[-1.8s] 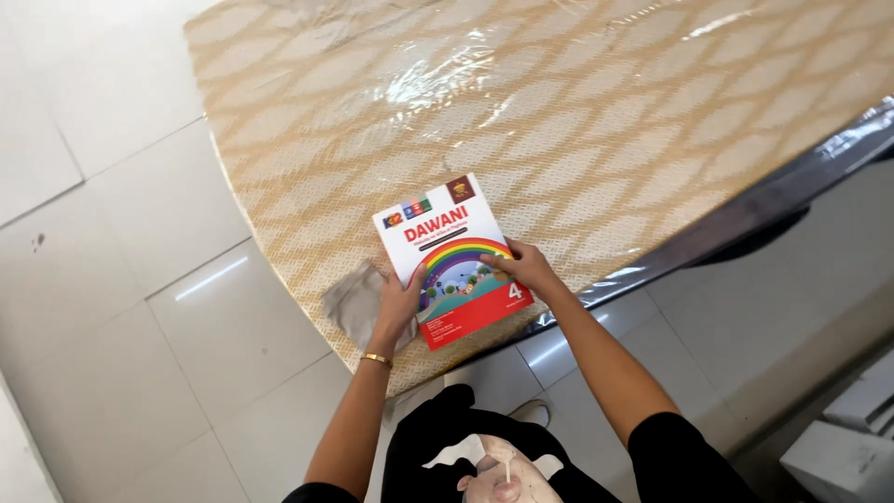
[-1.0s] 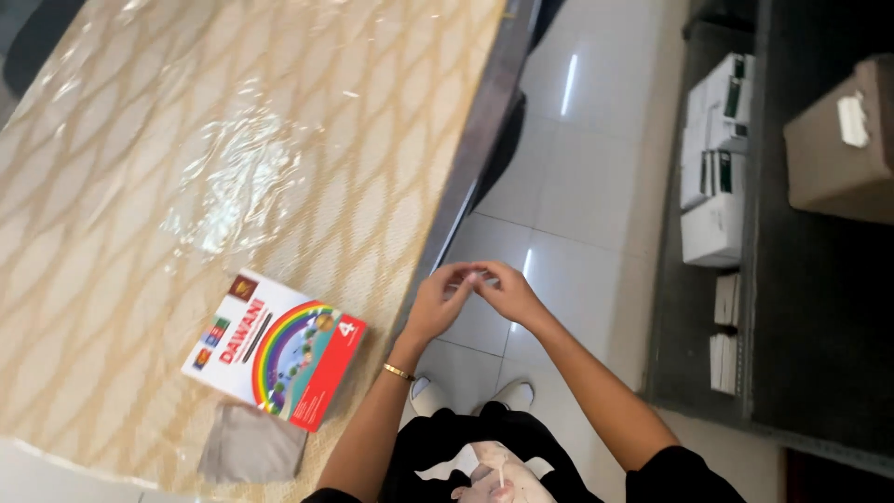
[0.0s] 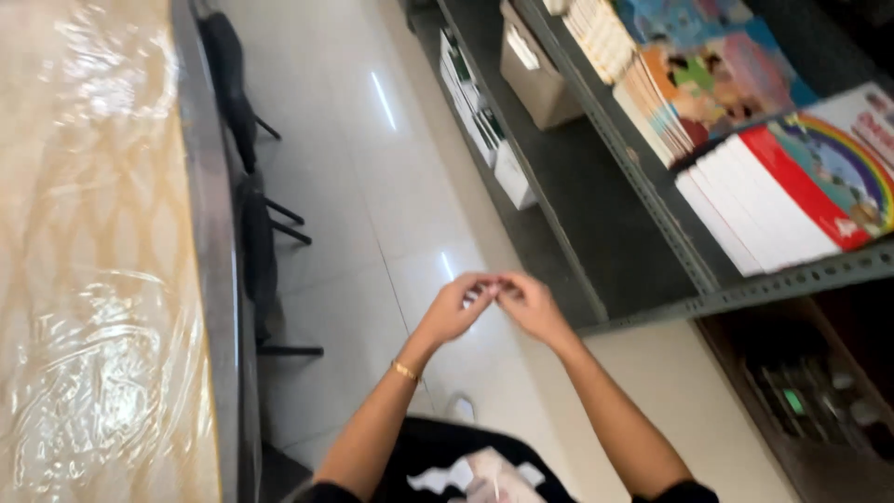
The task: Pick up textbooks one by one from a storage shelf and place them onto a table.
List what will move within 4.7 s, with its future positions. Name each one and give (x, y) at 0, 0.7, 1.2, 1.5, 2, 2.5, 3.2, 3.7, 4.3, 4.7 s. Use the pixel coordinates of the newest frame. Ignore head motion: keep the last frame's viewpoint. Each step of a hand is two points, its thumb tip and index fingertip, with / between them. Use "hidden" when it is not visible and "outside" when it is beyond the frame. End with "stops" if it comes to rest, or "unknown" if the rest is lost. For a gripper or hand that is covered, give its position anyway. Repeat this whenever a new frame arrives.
Dawani textbook with rainbow cover: (835, 168) (835, 168) (835, 168) (856, 194) (844, 194) (792, 188) (638, 195) (547, 215) (381, 276) (282, 322)
left hand: (494, 293)/(495, 281) (637, 247)/(640, 240) (737, 204)/(742, 172) (750, 221)/(747, 191) (723, 224)/(709, 212) (697, 211)/(692, 195) (574, 176)/(570, 199) (473, 213)/(484, 224) (328, 292)/(344, 295) (247, 348)/(270, 341)
right hand: (498, 293)/(497, 278) (638, 250)/(648, 238) (751, 246)/(821, 238) (742, 265)/(804, 267) (733, 298)/(771, 285) (769, 280)/(838, 289) (675, 239)/(678, 235) (581, 228)/(580, 222) (427, 254)/(431, 248) (343, 282)/(348, 272)

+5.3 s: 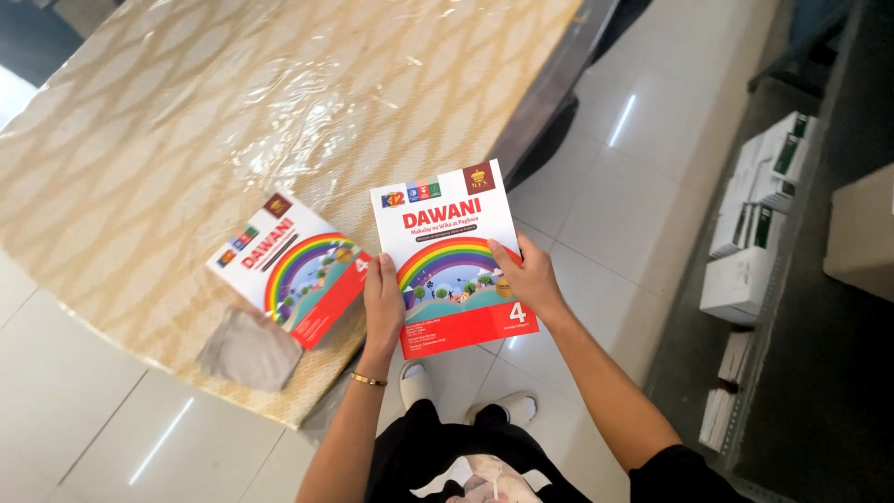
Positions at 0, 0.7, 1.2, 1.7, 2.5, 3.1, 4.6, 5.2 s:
Dawani textbook with rainbow cover: (453, 258) (314, 255) (302, 255) (304, 250) (260, 249) stops
left hand: (383, 257)/(398, 265) (294, 284)/(293, 284) (298, 286)/(276, 285) (295, 283)/(261, 276) (474, 243)/(476, 237) (579, 286)/(582, 274) outside outside
right hand: (492, 246)/(497, 242) (366, 228)/(377, 220) (358, 229)/(366, 219) (361, 231)/(368, 221) (476, 253)/(479, 241) (587, 288)/(590, 278) outside outside

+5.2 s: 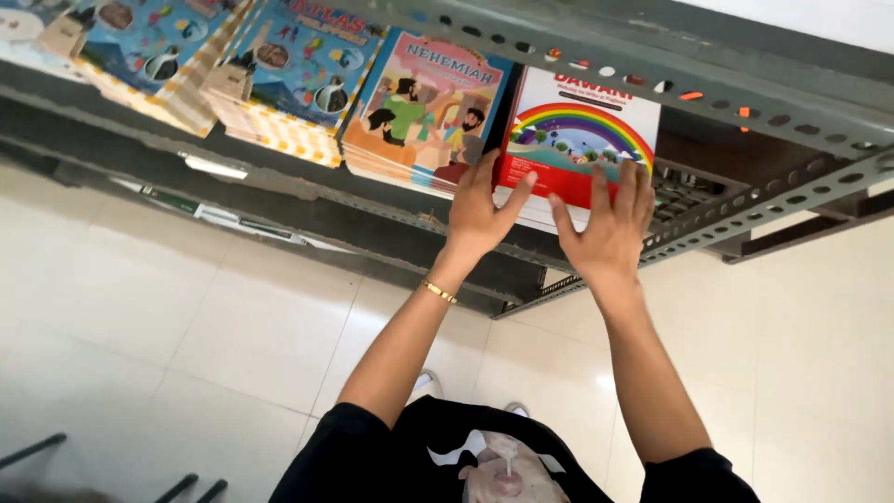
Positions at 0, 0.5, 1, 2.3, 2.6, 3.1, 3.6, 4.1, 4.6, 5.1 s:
Dawani textbook with rainbow cover: (580, 137) (585, 150) (492, 237) outside outside outside outside outside outside outside
left hand: (529, 182)/(496, 150) (509, 174)/(493, 150) (443, 214)/(447, 215) outside outside outside outside outside outside outside
right hand: (554, 200)/(598, 165) (554, 222)/(594, 190) (552, 247)/(621, 199) outside/(253, 481) outside outside outside outside outside outside

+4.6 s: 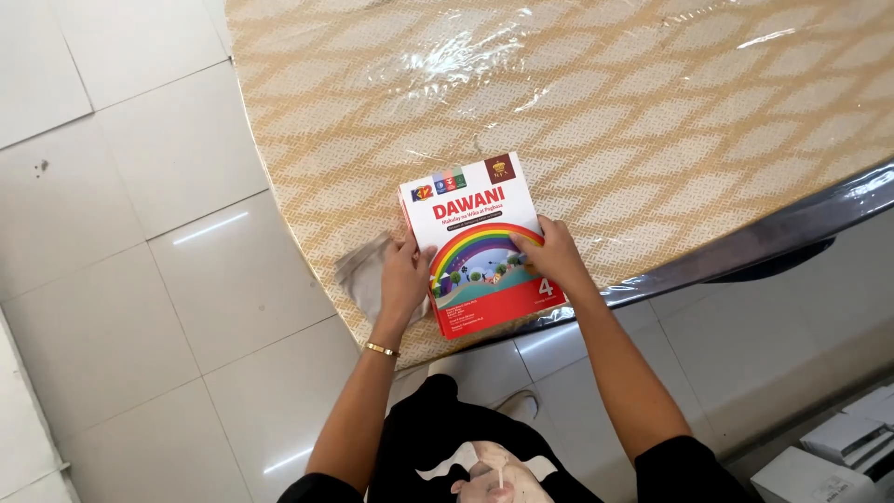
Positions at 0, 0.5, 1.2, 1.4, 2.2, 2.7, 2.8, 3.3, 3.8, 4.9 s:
left hand: (432, 249)/(419, 232) (433, 241)/(418, 230) (638, 344)/(639, 319) (696, 400)/(700, 379) outside outside outside outside outside outside
right hand: (513, 237)/(531, 222) (515, 232)/(532, 213) (636, 343)/(652, 333) (684, 402)/(699, 391) outside outside outside outside outside outside

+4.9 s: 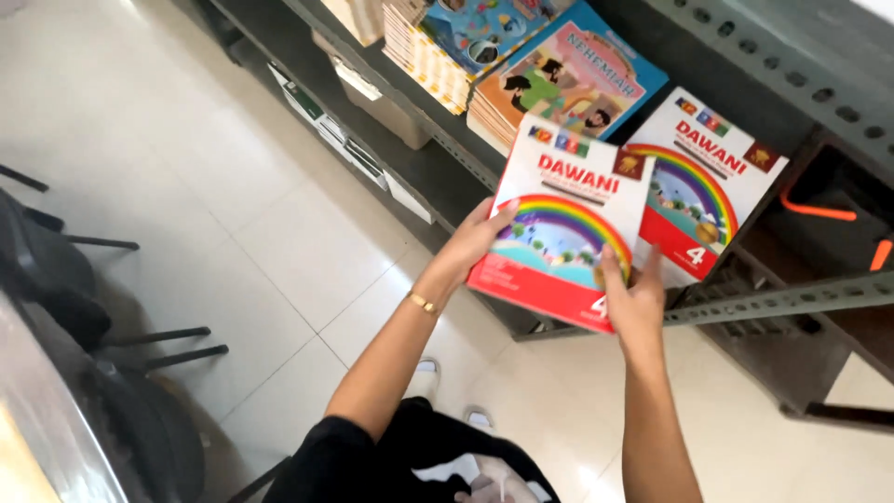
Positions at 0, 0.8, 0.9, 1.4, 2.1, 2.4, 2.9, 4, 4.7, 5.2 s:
Dawani textbook with rainbow cover: (563, 222) (341, 377) (300, 409) outside outside outside outside outside outside outside
left hand: (514, 205)/(518, 204) (280, 378)/(305, 367) (240, 417)/(267, 399) outside outside outside outside outside outside outside
right hand: (608, 251)/(642, 240) (386, 336)/(396, 338) (348, 360)/(360, 356) (220, 454)/(248, 442) outside outside outside outside outside outside

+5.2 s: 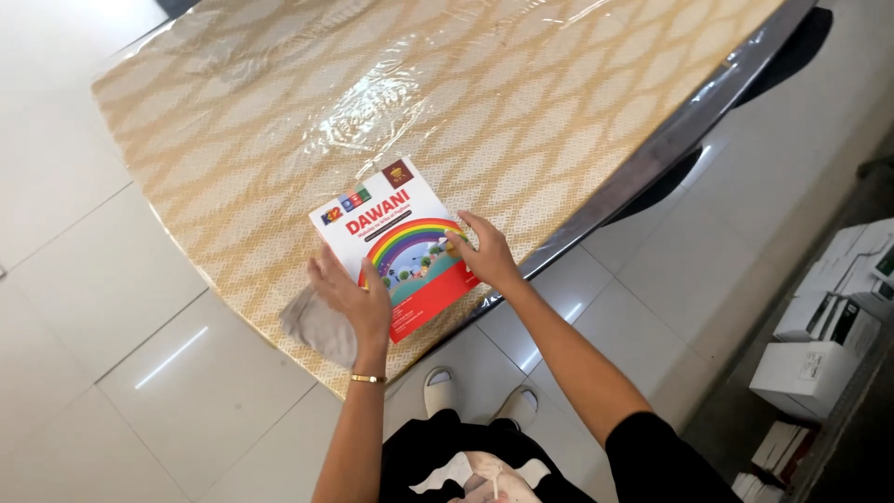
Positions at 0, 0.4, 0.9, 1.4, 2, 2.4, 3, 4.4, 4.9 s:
Dawani textbook with rainbow cover: (395, 247) (371, 272) (371, 272) (371, 272) hidden hidden hidden hidden hidden
left hand: (366, 263)/(321, 247) (513, 284)/(512, 257) (613, 343)/(615, 310) (779, 435)/(778, 397) outside outside outside outside outside
right hand: (450, 236)/(461, 213) (511, 283)/(515, 259) (608, 340)/(616, 320) (765, 428)/(773, 400) outside outside outside outside outside

